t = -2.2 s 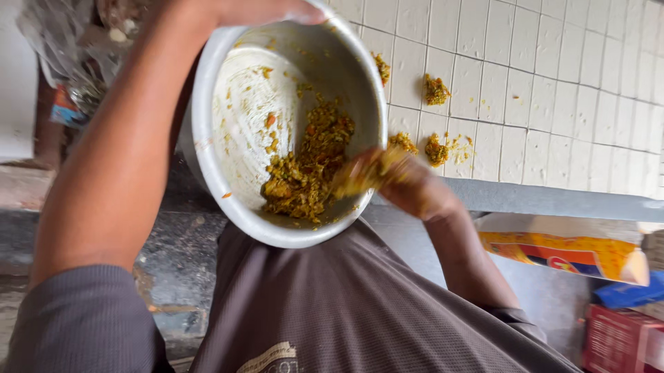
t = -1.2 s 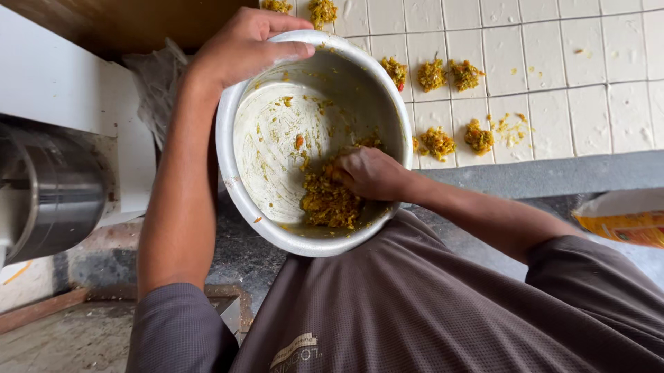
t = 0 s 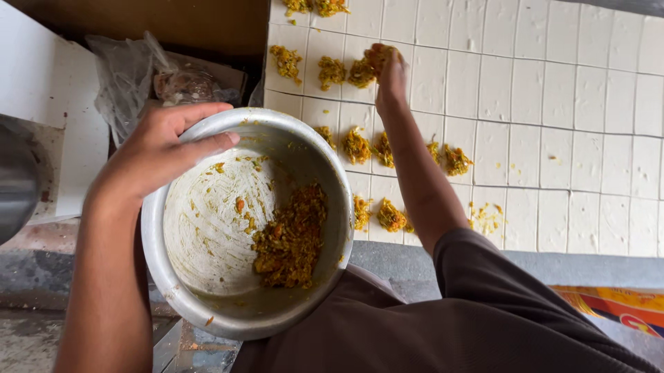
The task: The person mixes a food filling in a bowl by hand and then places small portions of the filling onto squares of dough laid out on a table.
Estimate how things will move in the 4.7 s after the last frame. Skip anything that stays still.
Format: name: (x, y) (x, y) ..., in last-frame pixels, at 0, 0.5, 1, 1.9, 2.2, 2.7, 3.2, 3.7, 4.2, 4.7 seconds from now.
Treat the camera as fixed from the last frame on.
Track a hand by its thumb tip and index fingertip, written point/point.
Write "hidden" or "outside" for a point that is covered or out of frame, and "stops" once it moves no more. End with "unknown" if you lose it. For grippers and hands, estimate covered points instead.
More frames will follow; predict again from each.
right hand: (393, 43)/(374, 41) (274, 271)/(259, 257) (305, 299)/(300, 291) (438, 78)/(416, 78) (427, 53)/(413, 57) (327, 231)/(333, 220) (345, 275)/(341, 265) (390, 182)/(369, 184) (451, 51)/(437, 52) (397, 161)/(398, 152)

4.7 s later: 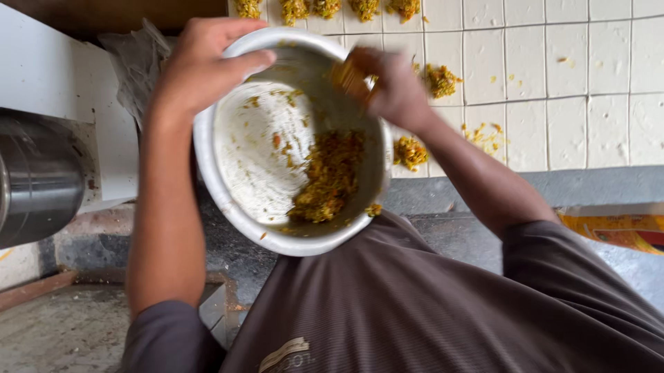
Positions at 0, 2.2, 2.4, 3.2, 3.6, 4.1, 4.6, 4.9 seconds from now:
left hand: (268, 58)/(269, 30) (247, 76)/(236, 71) unknown

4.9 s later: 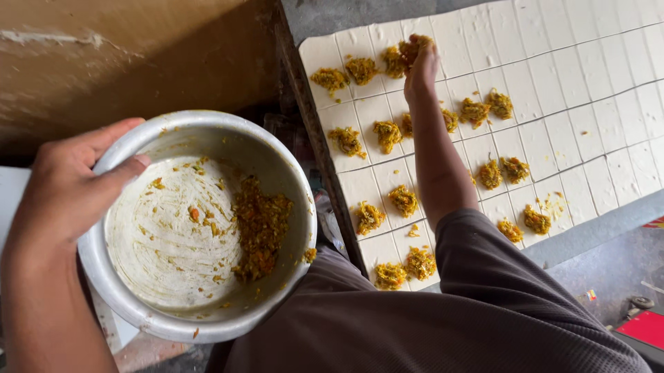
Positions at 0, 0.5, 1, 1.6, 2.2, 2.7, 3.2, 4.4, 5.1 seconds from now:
left hand: (145, 158)/(139, 123) (199, 115)/(195, 118) (196, 158)/(189, 151) (194, 135)/(202, 103) (183, 110)/(182, 74) unknown
right hand: (428, 36)/(416, 33) (276, 192)/(269, 174) (292, 254)/(292, 247) (323, 172)/(305, 169) (450, 32)/(441, 27) (254, 278)/(251, 268) (297, 279)/(286, 276) (423, 73)/(422, 52) (284, 269)/(282, 260)

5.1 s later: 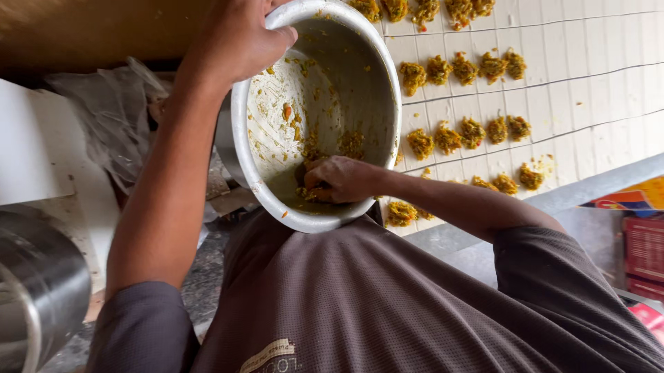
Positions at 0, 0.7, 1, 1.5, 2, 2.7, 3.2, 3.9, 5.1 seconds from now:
left hand: (289, 34)/(292, 11) outside outside outside outside (252, 19)/outside unknown
right hand: (316, 194)/(313, 186) (342, 129)/(320, 127) outside outside (398, 50)/(401, 9) (312, 160)/(315, 159) (289, 200)/(295, 194) (494, 8)/(478, 4) (492, 5)/(489, 3)

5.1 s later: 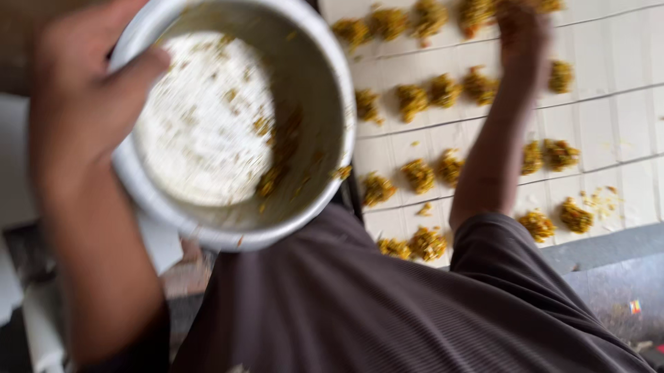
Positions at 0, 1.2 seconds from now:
left hand: (167, 58)/(161, 5) (64, 241)/(52, 183)
right hand: (523, 3)/(518, 0) (305, 298)/(298, 290)

